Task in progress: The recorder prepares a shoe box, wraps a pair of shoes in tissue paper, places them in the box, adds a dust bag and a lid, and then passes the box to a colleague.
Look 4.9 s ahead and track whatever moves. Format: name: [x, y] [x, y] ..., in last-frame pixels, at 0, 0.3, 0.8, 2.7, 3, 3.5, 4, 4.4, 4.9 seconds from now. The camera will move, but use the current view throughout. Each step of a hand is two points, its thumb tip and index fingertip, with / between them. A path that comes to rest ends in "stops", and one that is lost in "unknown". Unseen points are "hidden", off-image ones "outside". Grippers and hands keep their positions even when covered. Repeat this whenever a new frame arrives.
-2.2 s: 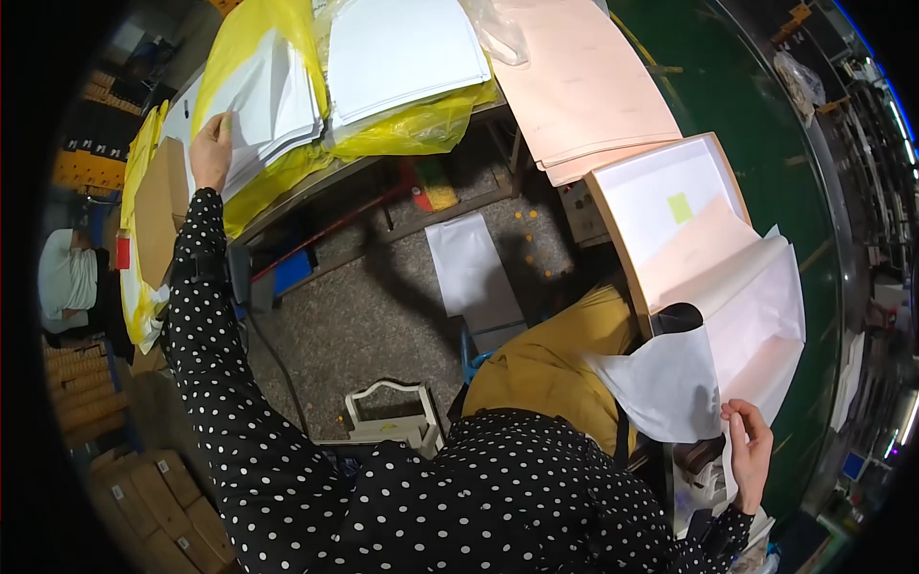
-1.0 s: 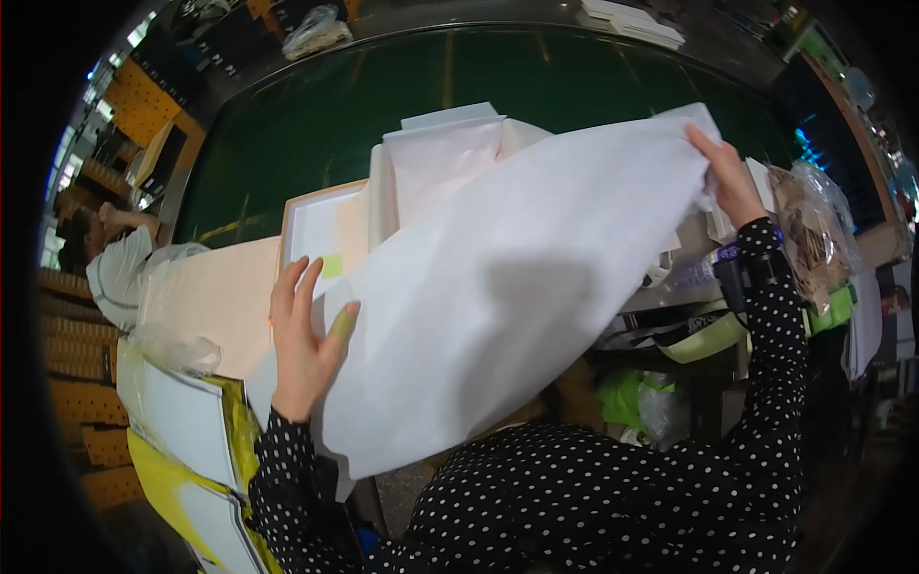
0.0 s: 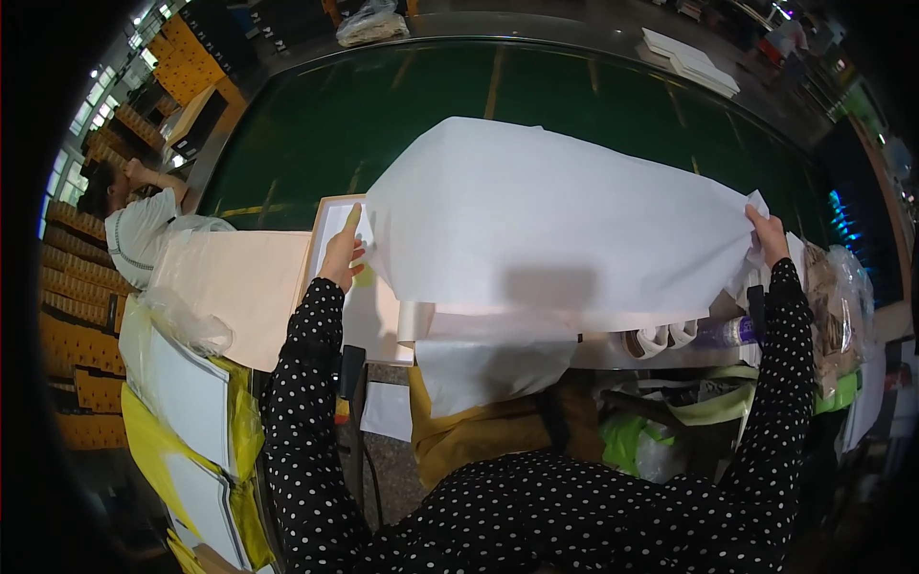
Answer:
large white tissue sheet: [553, 222] [559, 249] [542, 250] [573, 221] [578, 213] [584, 225] [590, 230] [619, 235] [592, 213]
brown shoe: [646, 340] [646, 340] [644, 336] [487, 252] [452, 251] hidden hidden hidden hidden
brown shoe: [682, 334] [682, 334] [682, 334] [682, 334] [682, 334] [682, 334] [682, 334] [682, 334] [692, 300]
left hand: [356, 208]/[355, 232] [376, 201]/[381, 209] [327, 232]/[335, 235] [381, 138]/[384, 140] [435, 125]/[431, 130] [451, 138]/[468, 148] [551, 227]/[543, 202] [550, 209]/[538, 192] [540, 229]/[529, 212]
right hand: [747, 209]/[748, 220] [748, 208]/[755, 224] [667, 333]/[679, 317] [494, 267]/[498, 275] [462, 277]/[464, 280] [513, 281]/[517, 262] [709, 214]/[708, 231] [748, 256]/[738, 267] [686, 329]/[695, 318]

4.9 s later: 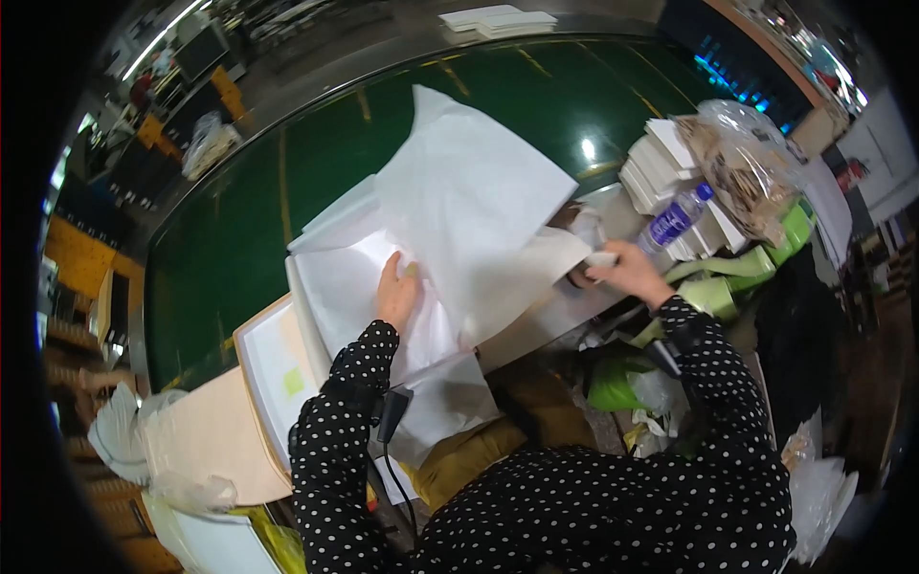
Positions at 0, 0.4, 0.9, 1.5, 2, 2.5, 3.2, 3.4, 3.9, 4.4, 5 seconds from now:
large white tissue sheet: [445, 222] [422, 240] [422, 240] [460, 246] [457, 259] [458, 255] [374, 306] [383, 295] [381, 306] stops
brown shoe: [580, 244] [549, 88] [407, 391] [364, 286] [405, 276] [410, 271] hidden hidden hidden hidden hidden
narrow white tissue liner: [442, 405] [442, 405] [442, 405] [442, 405] [442, 405] [442, 405] [442, 405] [442, 405] [442, 405] [435, 410] [365, 322]
left hand: [405, 266]/[392, 255] [347, 264]/[326, 212] [384, 453]/[367, 375] [370, 272]/[317, 251] [412, 254]/[365, 233] [379, 241]/[378, 235] [349, 317]/[328, 285] [349, 313]/[328, 281] [345, 301]/[323, 273] [283, 243]/[283, 263] [285, 222]/[295, 245]
right hand: [590, 273]/[595, 257] [626, 140]/[624, 122] [460, 337]/[429, 275] [571, 265]/[568, 264] [565, 283]/[569, 299] [447, 230]/[448, 183] [414, 368]/[394, 333] [453, 410]/[436, 376] [451, 402]/[435, 374] [489, 417]/[481, 403] [406, 283]/[387, 288]

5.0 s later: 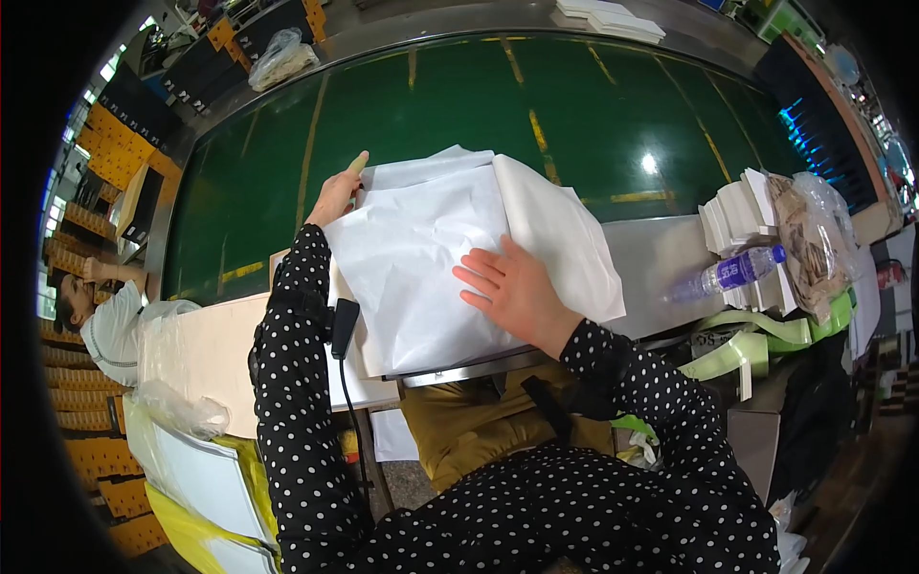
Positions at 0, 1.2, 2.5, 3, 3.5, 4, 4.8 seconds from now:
narrow white tissue liner: [424, 280] [449, 267] [446, 271] [446, 270] [446, 270] [446, 270] hidden
peach branded tissue paper: [560, 241] [560, 241] [560, 241] [559, 256] [571, 260] [505, 263] [510, 251]
left hand: [363, 155]/[365, 181] [392, 318]/[420, 283] [366, 231]/[342, 205] [354, 323]/[340, 323] [313, 307]/[310, 314] [424, 228]/[420, 210] [481, 252]/[462, 222]
right hand: [495, 255]/[468, 254] [519, 301]/[513, 274] [497, 259]/[495, 230] [602, 310]/[599, 293] [616, 310]/[618, 296] [600, 299]/[616, 282] [581, 216]/[582, 191]

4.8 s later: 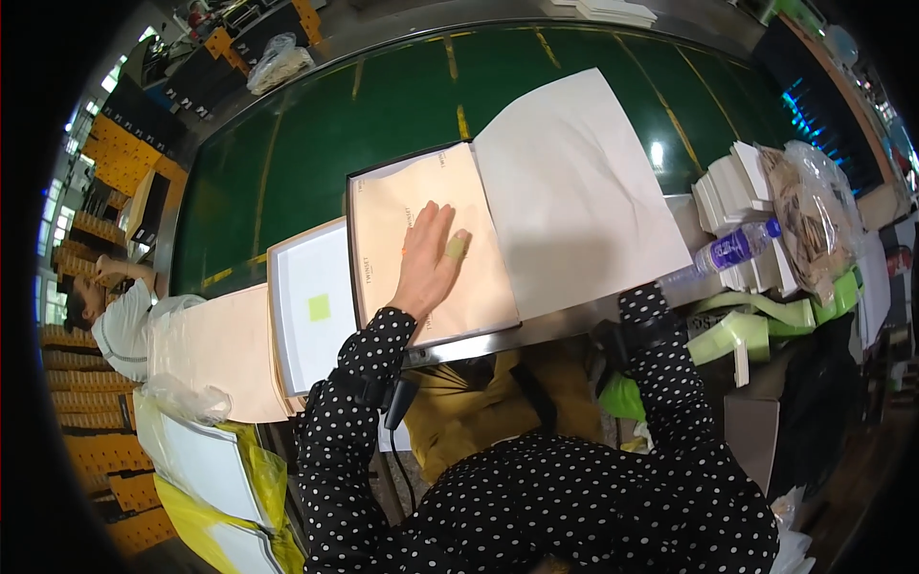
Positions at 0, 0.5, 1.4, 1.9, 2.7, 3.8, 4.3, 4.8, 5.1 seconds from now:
peach branded tissue paper: [488, 230] [414, 251] [390, 260] [317, 281] stops
black dust bag: hidden hidden hidden hidden [826, 392] [820, 362] [655, 237] [439, 240] [426, 252]
peach TWINSET box lid: [316, 307] [316, 307] [316, 307] [308, 312] [384, 301] [375, 313] [302, 323] stops
left hand: [462, 233]/[447, 206] [375, 237]/[355, 212] [342, 308]/[336, 303] [392, 361]/[373, 342] [398, 351]/[383, 360] [402, 349]/[388, 358] [399, 354]/[386, 347] [399, 364]/[384, 345] [400, 366]/[384, 346]
right hand: [561, 194]/[563, 169] [426, 279]/[424, 227] [425, 314]/[406, 269] [433, 324]/[410, 283] [803, 322]/[816, 332] [836, 352]/[829, 355] [693, 197]/[690, 177] [394, 253]/[405, 253] [438, 222]/[439, 195]

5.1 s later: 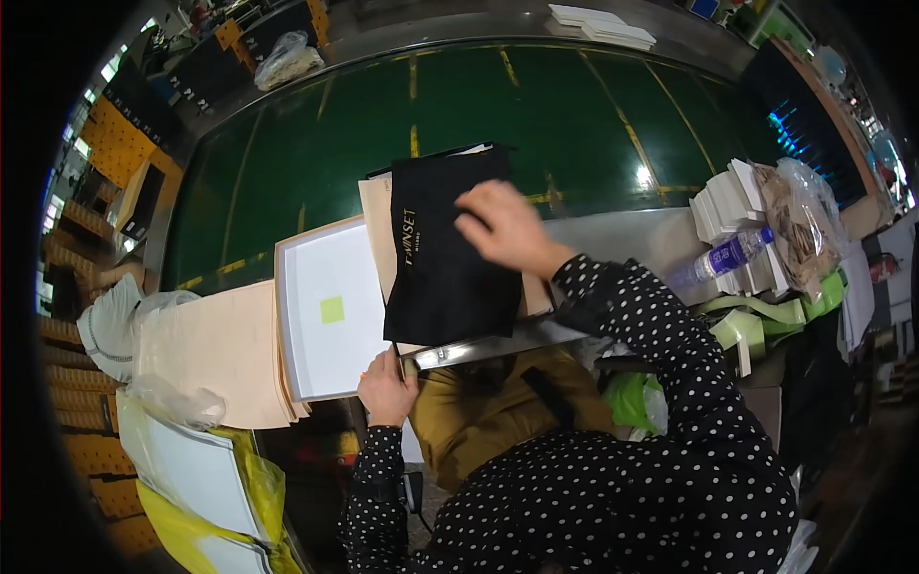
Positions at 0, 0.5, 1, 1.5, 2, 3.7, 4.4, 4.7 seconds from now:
right hand: [463, 222]/[464, 196] [495, 152]/[496, 131] [483, 146]/[485, 123] [421, 219]/[394, 214] [402, 228]/[390, 225] [474, 149]/[457, 137] [475, 159]/[463, 145] [484, 177]/[467, 161]

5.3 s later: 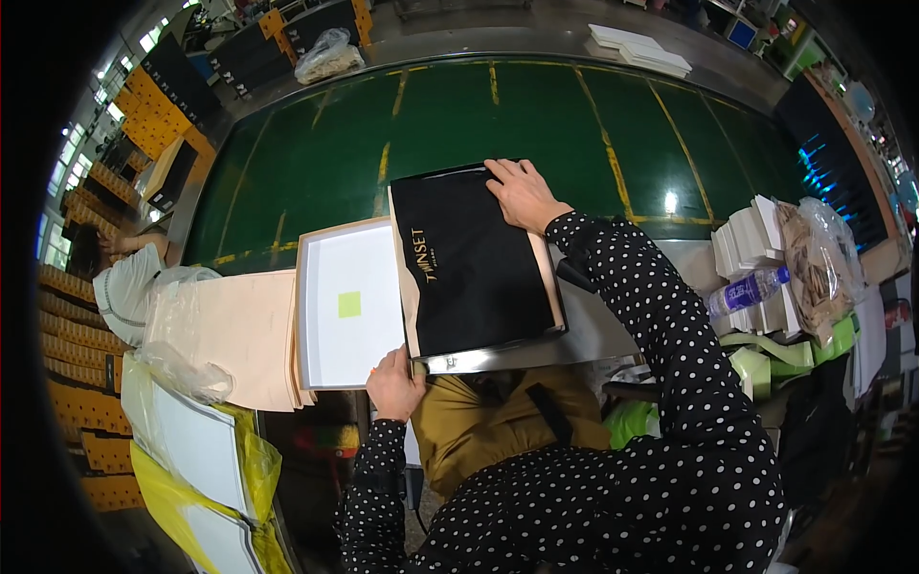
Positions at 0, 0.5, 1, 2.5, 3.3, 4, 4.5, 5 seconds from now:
peach TWINSET box lid: [349, 304] [337, 304] [293, 246] [481, 248] [482, 259] [480, 261] [488, 260] [481, 262]
left hand: [417, 370]/[403, 348] [391, 363]/[384, 350] [214, 350]/[223, 326] [397, 298]/[419, 305] [400, 308]/[417, 311] [404, 320]/[416, 318] [486, 337]/[456, 278] [488, 367]/[482, 296]
right hand: [502, 195]/[497, 187] [501, 190]/[498, 176] [431, 209]/[439, 197] [530, 198]/[549, 216] [539, 217]/[546, 250] [542, 228]/[544, 240] [499, 232]/[504, 197] [498, 234]/[500, 201]

